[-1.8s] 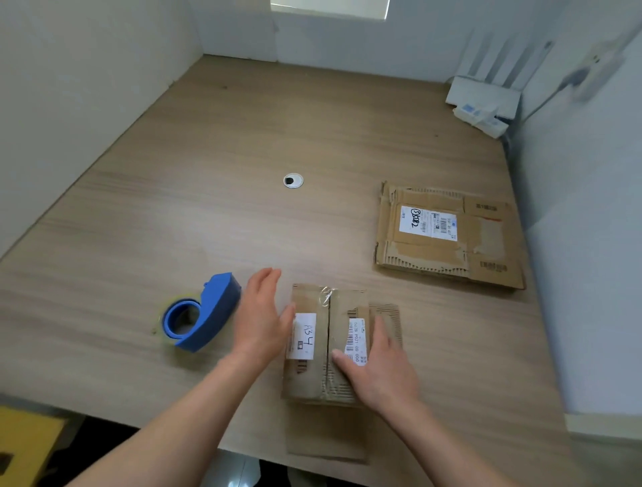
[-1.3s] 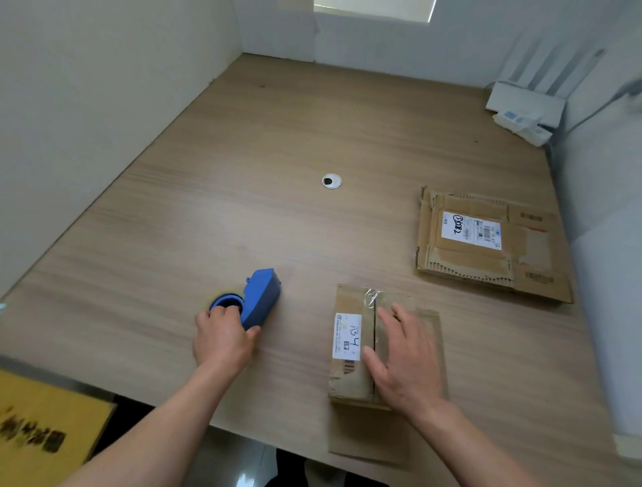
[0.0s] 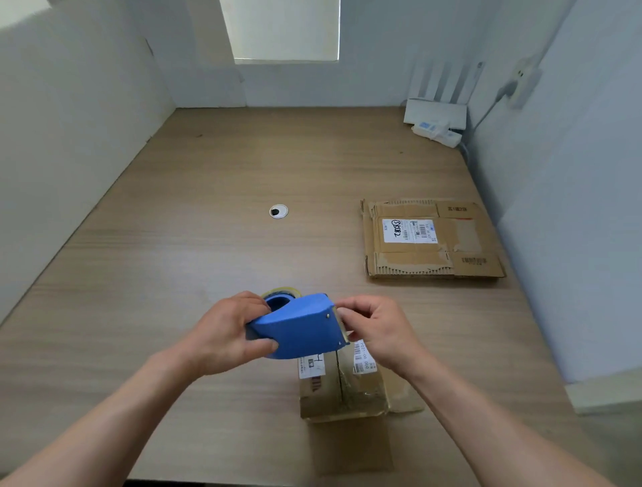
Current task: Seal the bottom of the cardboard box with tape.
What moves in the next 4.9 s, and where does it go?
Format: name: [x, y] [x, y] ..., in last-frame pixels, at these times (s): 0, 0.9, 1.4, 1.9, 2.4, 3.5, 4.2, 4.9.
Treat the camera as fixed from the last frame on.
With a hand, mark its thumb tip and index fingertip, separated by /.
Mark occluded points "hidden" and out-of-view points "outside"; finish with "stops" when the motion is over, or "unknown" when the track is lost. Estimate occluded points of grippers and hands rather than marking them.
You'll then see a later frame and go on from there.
small cardboard box with two white labels: [343, 384] [343, 384] [343, 384] [345, 365] [340, 363] [343, 364] [347, 367] [349, 367]
blue tape dispenser: [296, 324] [269, 306] [273, 306] [275, 308] [245, 317] [224, 338] stops
left hand: [273, 343]/[265, 336] [271, 296]/[247, 311] [274, 298]/[250, 309] [279, 298]/[254, 310] [251, 308]/[220, 315] [326, 316]/[314, 297] [329, 297]/[328, 311] [320, 297]/[321, 317]
right hand: [340, 312]/[327, 309] [363, 293]/[361, 301] [359, 299]/[382, 285] [333, 333]/[349, 295] [329, 335]/[346, 294] [337, 331]/[347, 296] [345, 297]/[348, 315] [355, 295]/[346, 302]

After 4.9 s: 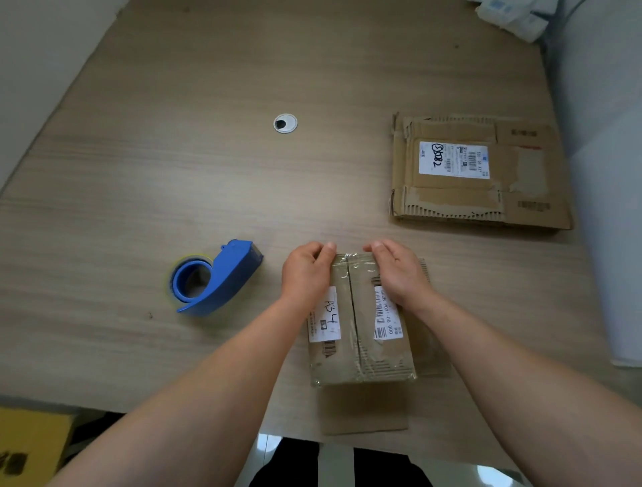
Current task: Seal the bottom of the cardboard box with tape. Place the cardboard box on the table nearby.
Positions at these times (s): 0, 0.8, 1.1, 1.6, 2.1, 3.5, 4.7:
small cardboard box with two white labels: [359, 323] [370, 295] [376, 295] [379, 294] [388, 296] [397, 309] outside
left hand: [330, 239]/[330, 264] [271, 184]/[317, 219] [319, 278]/[321, 267] [315, 312]/[322, 316] [340, 352]/[338, 290] [381, 373]/[376, 290] outside
right hand: [375, 240]/[362, 247] [508, 235]/[420, 261] [452, 324]/[431, 293] [449, 333]/[441, 343] [426, 364]/[416, 302] [419, 370]/[435, 304] outside

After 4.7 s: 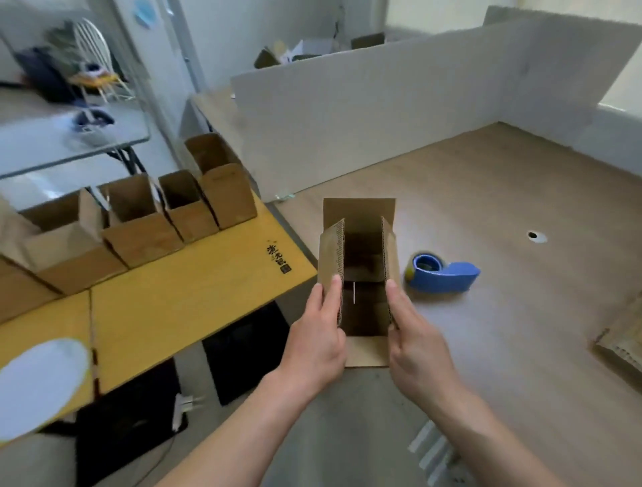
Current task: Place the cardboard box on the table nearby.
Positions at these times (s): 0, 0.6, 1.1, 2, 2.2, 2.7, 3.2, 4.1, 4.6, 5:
small cardboard box with two white labels: [359, 283] [124, 291] outside outside outside outside outside outside outside outside
left hand: [336, 320]/[335, 268] [46, 353]/[28, 299] outside outside outside outside outside outside outside outside
right hand: [396, 326]/[387, 281] [133, 317]/[111, 277] outside outside outside outside outside outside outside outside

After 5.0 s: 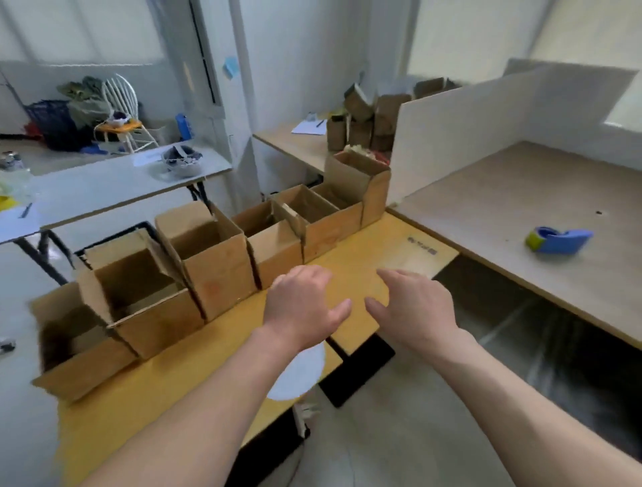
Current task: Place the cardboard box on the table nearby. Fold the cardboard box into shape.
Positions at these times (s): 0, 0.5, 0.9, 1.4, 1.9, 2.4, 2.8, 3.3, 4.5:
left hand: [351, 296]/[333, 270] [525, 274]/[509, 255] [585, 258]/[568, 246] outside/[638, 254] outside outside outside outside outside
right hand: [363, 294]/[377, 279] [534, 280]/[552, 282] [598, 272]/[617, 286] outside outside outside outside outside outside

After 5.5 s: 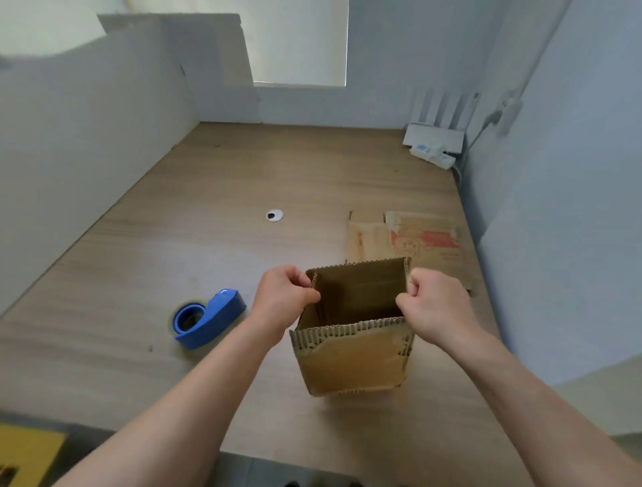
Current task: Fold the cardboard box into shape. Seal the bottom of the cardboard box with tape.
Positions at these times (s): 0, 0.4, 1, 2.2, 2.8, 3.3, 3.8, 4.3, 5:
cardboard box with torn corrugated flaps and a white label: [355, 326] [354, 321] [359, 321] [327, 332] [325, 329] [339, 330] [335, 344] [329, 345] [328, 343]
left hand: [314, 297]/[308, 293] [352, 308]/[347, 307] [334, 324]/[307, 259] [295, 297]/[283, 272] [296, 292]/[288, 275] [305, 292]/[297, 276] [312, 307]/[301, 284] [308, 309]/[302, 290] [213, 321]/[200, 315]
right hand: [405, 296]/[413, 301] [363, 342]/[357, 305] [375, 328]/[411, 259] [355, 292]/[358, 292] [359, 290]/[361, 291] [371, 288]/[370, 301] [369, 297]/[368, 312] [327, 329]/[345, 306] [328, 325]/[346, 313]

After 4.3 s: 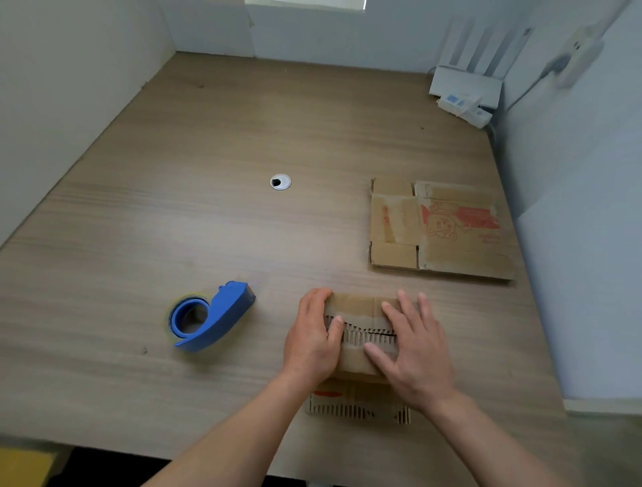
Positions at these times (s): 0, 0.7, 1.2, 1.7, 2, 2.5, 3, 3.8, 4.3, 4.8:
blue tape dispenser: [212, 316] [215, 306] [279, 278] [347, 311] [348, 313] [328, 306] [319, 298] [333, 298] [316, 300] [328, 312]
cardboard box with torn corrugated flaps and a white label: [361, 351] [357, 349] [361, 348] [373, 359] [372, 363] [370, 354] [365, 352] [369, 356] [364, 355] [364, 361]
left hand: [339, 313]/[330, 288] [219, 319]/[203, 312] [272, 310]/[269, 279] [331, 342]/[342, 311] [331, 338]/[341, 310] [315, 322]/[312, 306] [307, 306]/[305, 289] [325, 311]/[325, 295] [296, 310]/[301, 290] [328, 306]/[319, 298]
right hand: [366, 341]/[382, 307] [368, 336]/[382, 315] [389, 326]/[382, 308] [400, 329]/[397, 295] [401, 323]/[396, 299] [402, 318]/[399, 331] [423, 310]/[407, 297] [417, 319]/[414, 334] [421, 317]/[410, 331] [431, 334]/[421, 348]

